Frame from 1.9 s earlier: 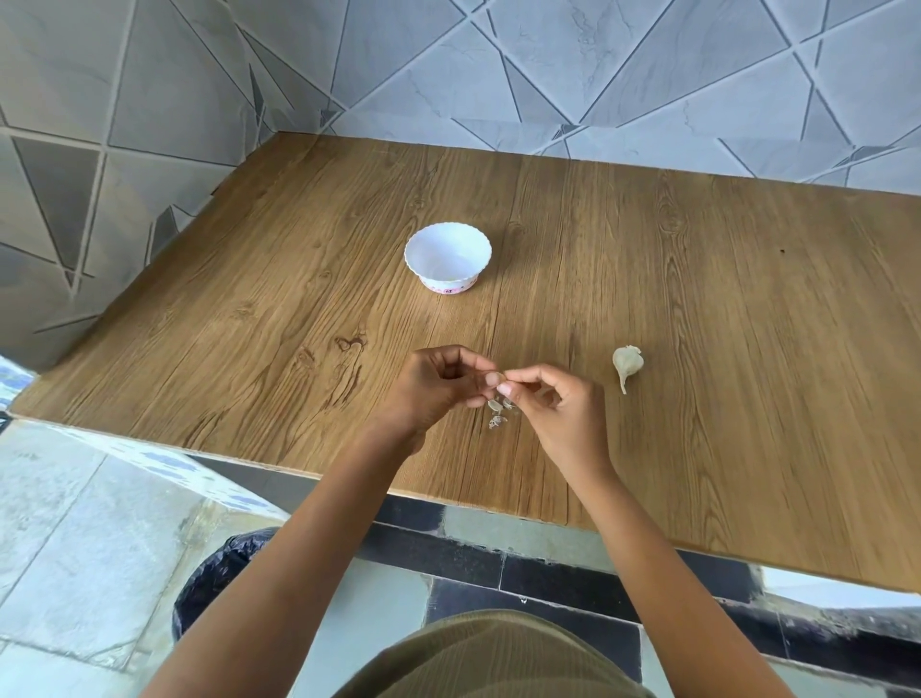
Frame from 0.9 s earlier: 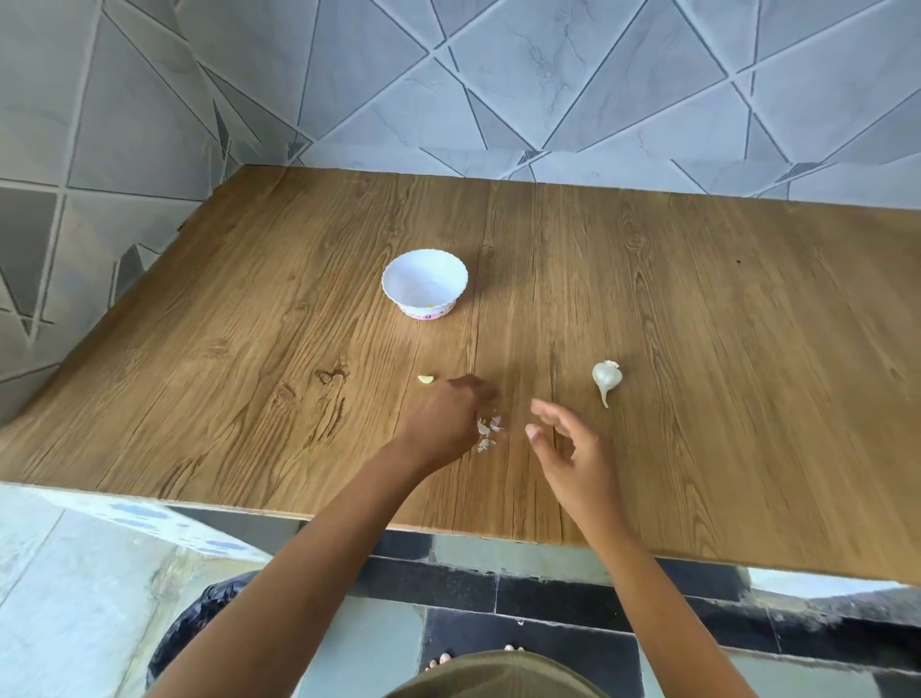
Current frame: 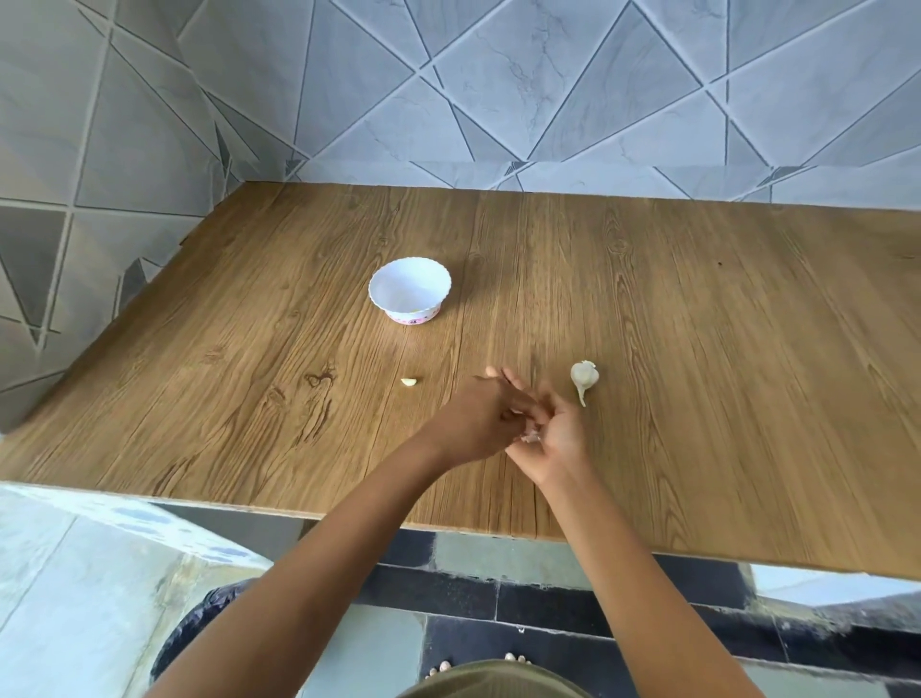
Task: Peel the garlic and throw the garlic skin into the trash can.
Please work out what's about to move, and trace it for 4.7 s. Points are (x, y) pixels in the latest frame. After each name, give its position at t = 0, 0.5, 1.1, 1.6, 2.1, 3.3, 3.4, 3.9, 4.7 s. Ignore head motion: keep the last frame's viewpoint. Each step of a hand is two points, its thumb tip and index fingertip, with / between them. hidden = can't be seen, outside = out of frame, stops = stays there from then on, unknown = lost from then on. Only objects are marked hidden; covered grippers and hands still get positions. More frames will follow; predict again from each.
small garlic skin scraps: (531, 435) (538, 430) (547, 447) (554, 451) (553, 446) (532, 440) (530, 435) (538, 436) (527, 433)
left hand: (522, 421)/(548, 420) (432, 381)/(461, 380) (415, 438)/(440, 424) (478, 449)/(494, 441) (475, 414)/(487, 410) (484, 389)/(486, 391) (511, 403)/(521, 401) (481, 440)/(482, 438) (520, 421)/(526, 403)
right hand: (538, 383)/(497, 377) (537, 382)/(514, 374) (542, 395)/(521, 384) (551, 400)/(529, 387) (551, 400)/(527, 387) (533, 393)/(510, 381) (530, 390)/(512, 376) (537, 388)/(515, 374) (529, 385)/(511, 374)

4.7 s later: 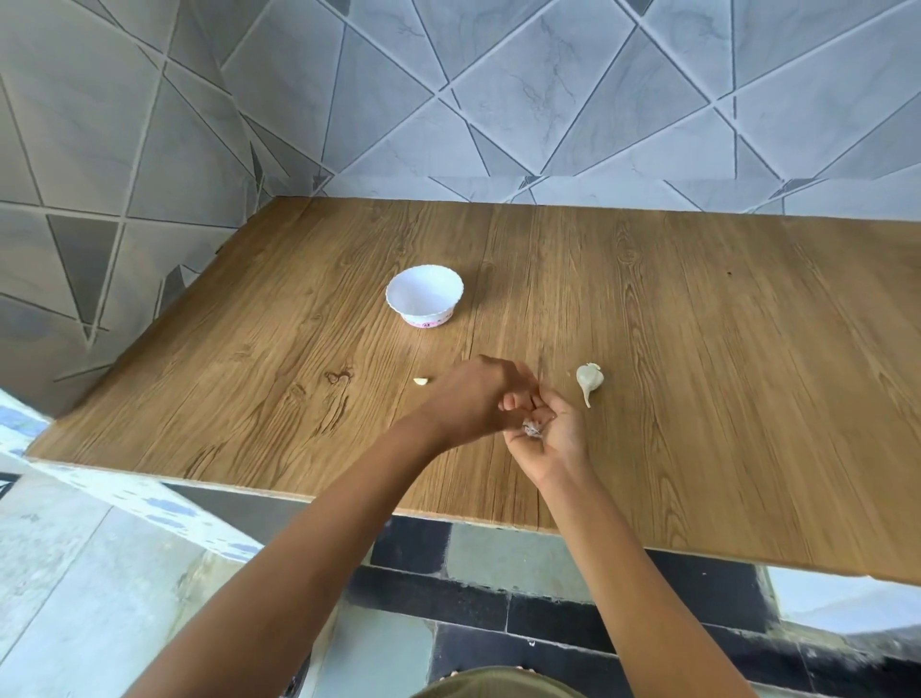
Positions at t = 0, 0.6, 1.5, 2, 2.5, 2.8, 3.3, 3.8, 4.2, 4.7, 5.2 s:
small peeled garlic clove: (420, 381) (420, 381) (420, 381) (420, 381) (420, 381) (420, 381) (420, 381) (420, 381) (420, 381) (411, 301) (419, 303)
small garlic skin scraps: (531, 429) (404, 451) (189, 620) hidden hidden hidden hidden hidden hidden hidden hidden
left hand: (524, 416)/(530, 399) (309, 453)/(320, 445) (141, 671)/(144, 657) (211, 639)/(215, 622) (237, 650)/(242, 646) (291, 672)/(302, 645) (100, 650)/(105, 638) (183, 471)/(179, 452) (405, 392)/(409, 372) (403, 298)/(414, 297) (436, 286)/(451, 290)
right hand: (534, 384)/(516, 372) (386, 405)/(358, 402) (178, 597)/(151, 613) (235, 596)/(236, 613) (218, 607)/(228, 624) (213, 605)/(222, 621) (150, 591)/(150, 601) (277, 439)/(280, 415) (499, 408)/(506, 383) (501, 406)/(516, 392) (504, 405)/(511, 385)

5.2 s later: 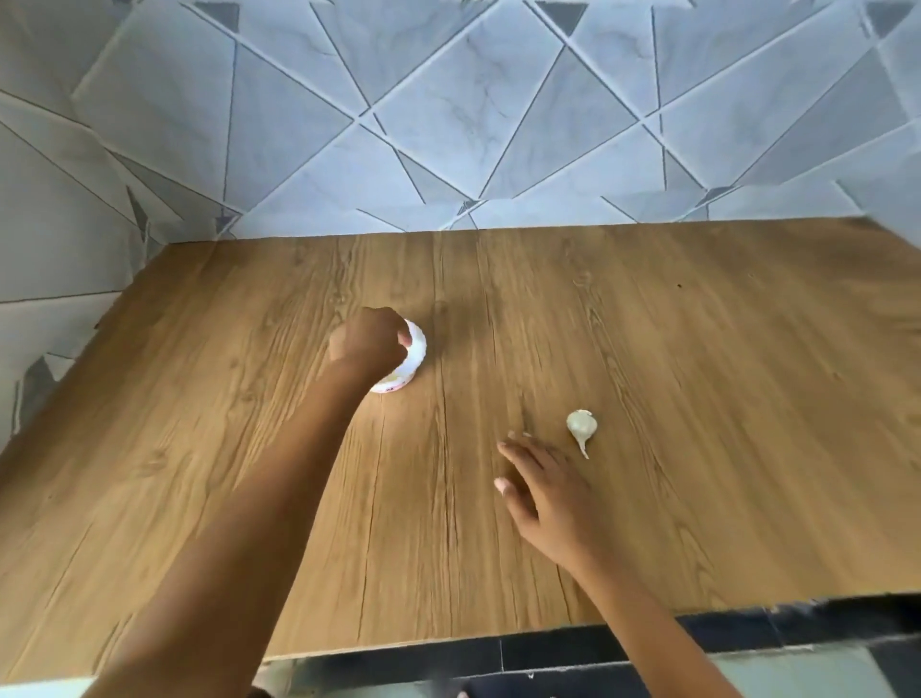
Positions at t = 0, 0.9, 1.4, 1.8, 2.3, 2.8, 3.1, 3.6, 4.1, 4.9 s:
white garlic bulb: (581, 426) (587, 417) (579, 407) (576, 416) (567, 421) (558, 405) (561, 413) stops
plump garlic clove: hidden hidden hidden hidden hidden (522, 406) (514, 415) (469, 470) (476, 477) (445, 514)
papery garlic skin pieces: hidden hidden hidden hidden hidden hidden hidden (503, 475) (493, 483) (474, 499)
left hand: (392, 344)/(410, 345) (586, 419)/(586, 406) (588, 418)/(580, 399) (580, 415)/(571, 409) (556, 411)/(553, 420) (520, 401)/(526, 405) (513, 409)/(517, 414) (468, 471)/(471, 472) (477, 474)/(476, 474) (446, 511)/(444, 510)
right hand: (499, 477)/(499, 447) (596, 410)/(588, 404) (587, 395)/(576, 402) (580, 409)/(577, 401) (570, 408)/(561, 409) (543, 407)/(547, 396) (536, 412)/(535, 391) (497, 458)/(489, 461) (485, 476)/(483, 465) (488, 500)/(497, 462)

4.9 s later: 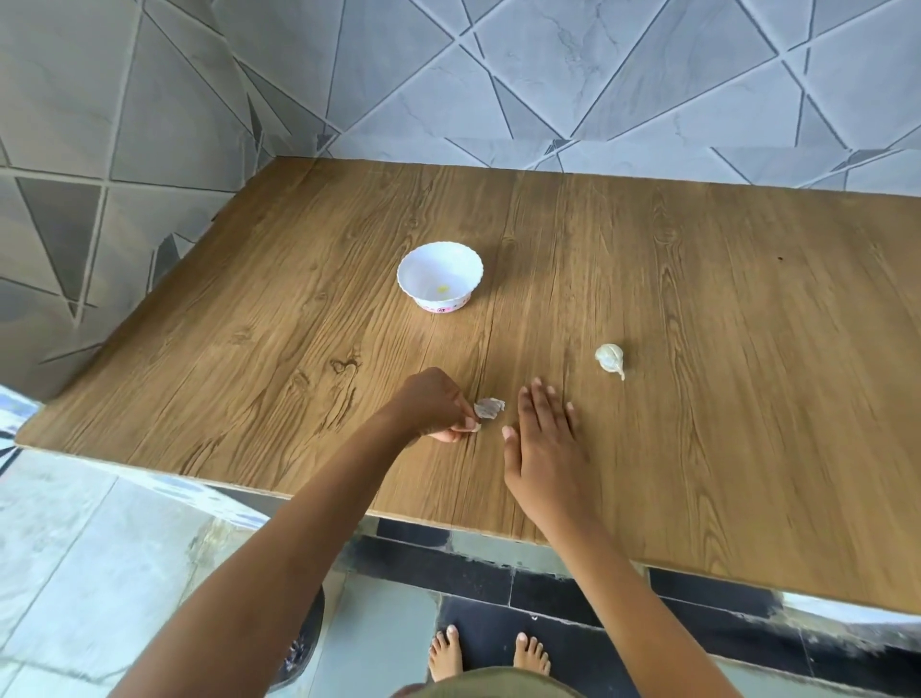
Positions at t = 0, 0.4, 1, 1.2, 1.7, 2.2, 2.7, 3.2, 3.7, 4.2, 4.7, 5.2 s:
plump garlic clove: (469, 427) (480, 418) (489, 419) (491, 428) (505, 410) (500, 413) (500, 410) (502, 415) (502, 419) (503, 410) (500, 407) (496, 405)
left hand: (471, 425)/(469, 424) (483, 422)/(484, 418) (491, 417)/(488, 426) (492, 423)/(494, 429) (496, 409)/(501, 406) (489, 412)/(496, 408) (488, 409)/(492, 413) (492, 408)/(489, 410) (492, 406)/(483, 418) (499, 409)/(498, 404) (499, 419)/(497, 410) (488, 409)/(489, 401)
right hand: (512, 426)/(530, 397) (503, 426)/(501, 408) (488, 426)/(499, 435) (503, 432)/(506, 439) (513, 406)/(504, 408) (501, 421)/(503, 402) (512, 407)/(505, 398) (513, 413)/(506, 421) (506, 417)/(500, 430) (501, 408)/(505, 422) (513, 411)/(513, 421) (500, 409)/(496, 399)

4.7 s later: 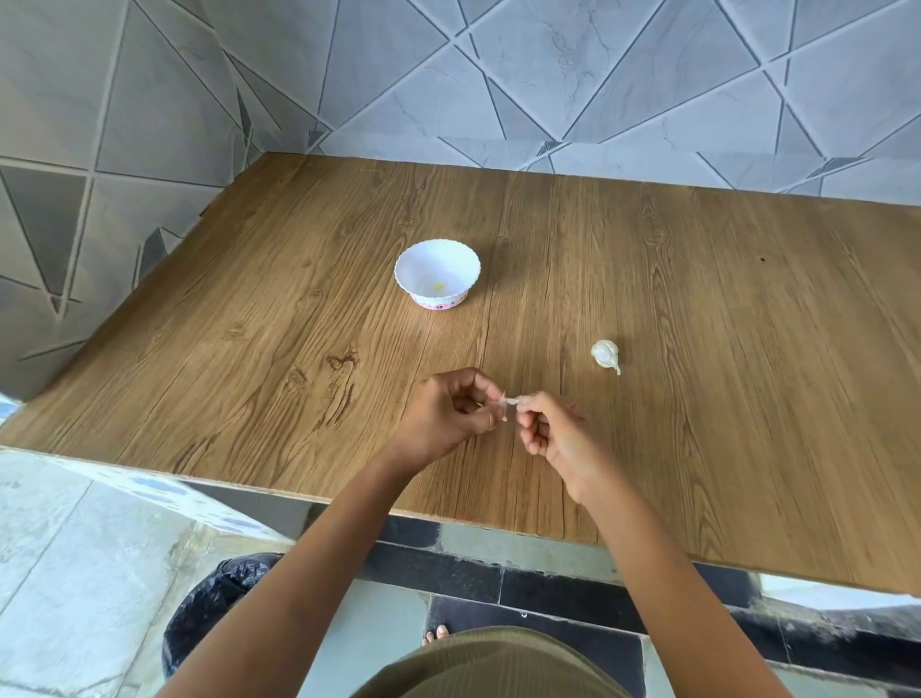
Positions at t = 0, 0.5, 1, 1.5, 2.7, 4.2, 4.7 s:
plump garlic clove: (501, 402) (496, 400) (498, 401) (500, 398) (506, 395) (529, 391) (526, 390)
left hand: (500, 413)/(498, 405) (489, 404)/(489, 396) (491, 398)/(496, 391) (492, 400)/(496, 389) (490, 389)/(474, 382) (478, 390)/(478, 400) (479, 384)/(503, 380)
right hand: (514, 405)/(515, 415) (501, 403)/(497, 393) (505, 400)/(498, 403) (507, 406)/(517, 408) (509, 405)/(505, 404) (538, 391)/(533, 400) (535, 388)/(528, 392)

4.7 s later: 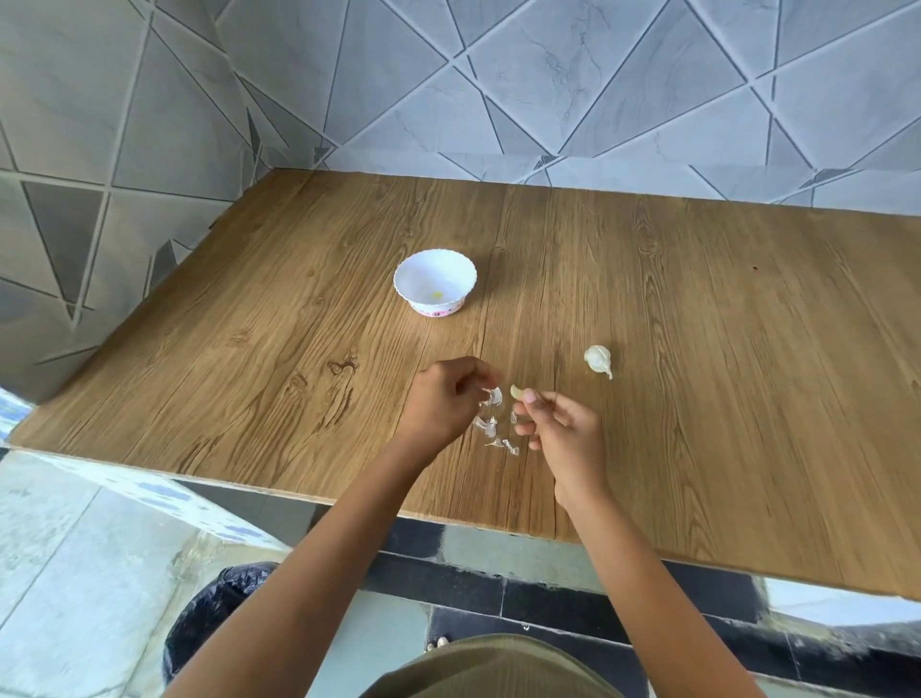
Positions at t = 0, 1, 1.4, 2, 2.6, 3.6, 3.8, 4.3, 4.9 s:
plump garlic clove: (518, 393) (509, 389) (420, 355) (421, 364) stops
papery garlic skin pieces: (494, 423) (494, 423) (494, 423) (494, 423) (516, 432) (569, 417) (580, 417) (573, 423) (562, 415)
left hand: (473, 387)/(497, 383) (503, 397)/(507, 384) (414, 356)/(424, 347) (477, 401)/(499, 389) (503, 427)/(511, 426) (497, 365)/(524, 367) (446, 403)/(469, 398) (473, 399)/(484, 403) (508, 383)/(520, 382)
right hand: (527, 391)/(520, 394) (516, 384)/(501, 405) (521, 413)/(523, 387) (551, 400)/(545, 378) (594, 391)/(573, 370) (560, 373)/(536, 360) (574, 374)/(547, 358) (567, 379)/(537, 365) (555, 372)/(527, 358)

